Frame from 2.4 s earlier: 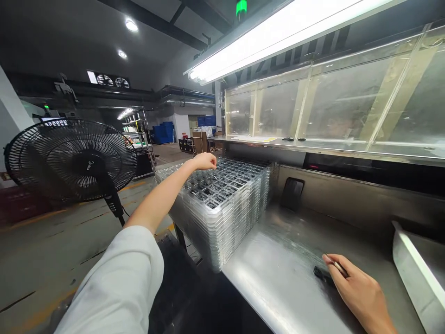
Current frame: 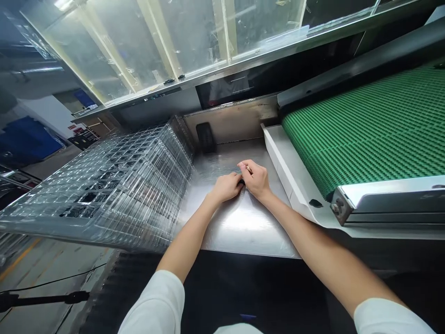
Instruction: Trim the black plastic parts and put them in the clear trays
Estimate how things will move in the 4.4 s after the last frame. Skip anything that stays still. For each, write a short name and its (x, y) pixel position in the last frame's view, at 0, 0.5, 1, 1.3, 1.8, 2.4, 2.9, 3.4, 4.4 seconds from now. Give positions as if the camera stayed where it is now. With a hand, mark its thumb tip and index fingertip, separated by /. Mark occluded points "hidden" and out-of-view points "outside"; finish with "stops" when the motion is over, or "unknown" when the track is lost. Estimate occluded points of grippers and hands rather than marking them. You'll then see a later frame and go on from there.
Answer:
small black plastic part: (242, 183) hidden hidden hidden hidden (228, 174) (234, 171) (232, 172) (229, 167)
left hand: (241, 184)/(241, 181) (245, 185)/(246, 181) (243, 185)/(243, 181) (236, 187)/(236, 185) (232, 173)/(229, 174) (227, 170)/(229, 172) (228, 169)/(231, 171) (233, 169)/(236, 168) (228, 166)/(230, 164)
right hand: (240, 164)/(238, 169) (242, 163)/(239, 167) (241, 163)/(239, 167) (238, 165)/(237, 169) (236, 167)/(236, 167) (230, 171)/(231, 170) (234, 166)/(238, 172) stops

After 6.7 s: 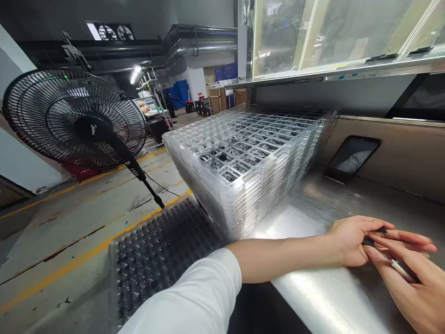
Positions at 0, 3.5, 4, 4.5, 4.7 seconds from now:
small black plastic part: hidden (435, 249) (427, 242) stops

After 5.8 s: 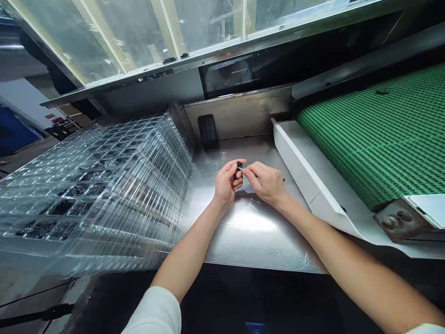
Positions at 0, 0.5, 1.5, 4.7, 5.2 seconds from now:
right hand: (246, 169)/(245, 174) (245, 166)/(247, 171) (242, 169)/(248, 171) (258, 164)/(249, 157) (247, 171)/(242, 172)

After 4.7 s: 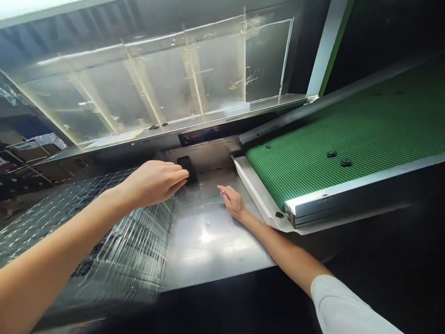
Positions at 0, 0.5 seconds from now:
right hand: (223, 192)/(217, 187) (217, 198)/(214, 200)

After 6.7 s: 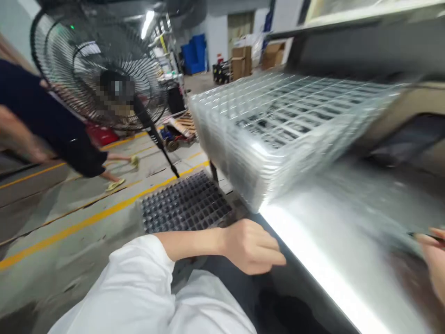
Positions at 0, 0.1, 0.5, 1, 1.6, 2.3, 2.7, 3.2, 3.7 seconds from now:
small black plastic part: hidden hidden hidden outside outside outside (444, 227) outside outside
left hand: (270, 256)/(280, 271) (335, 272)/(349, 292) outside outside outside outside outside outside outside

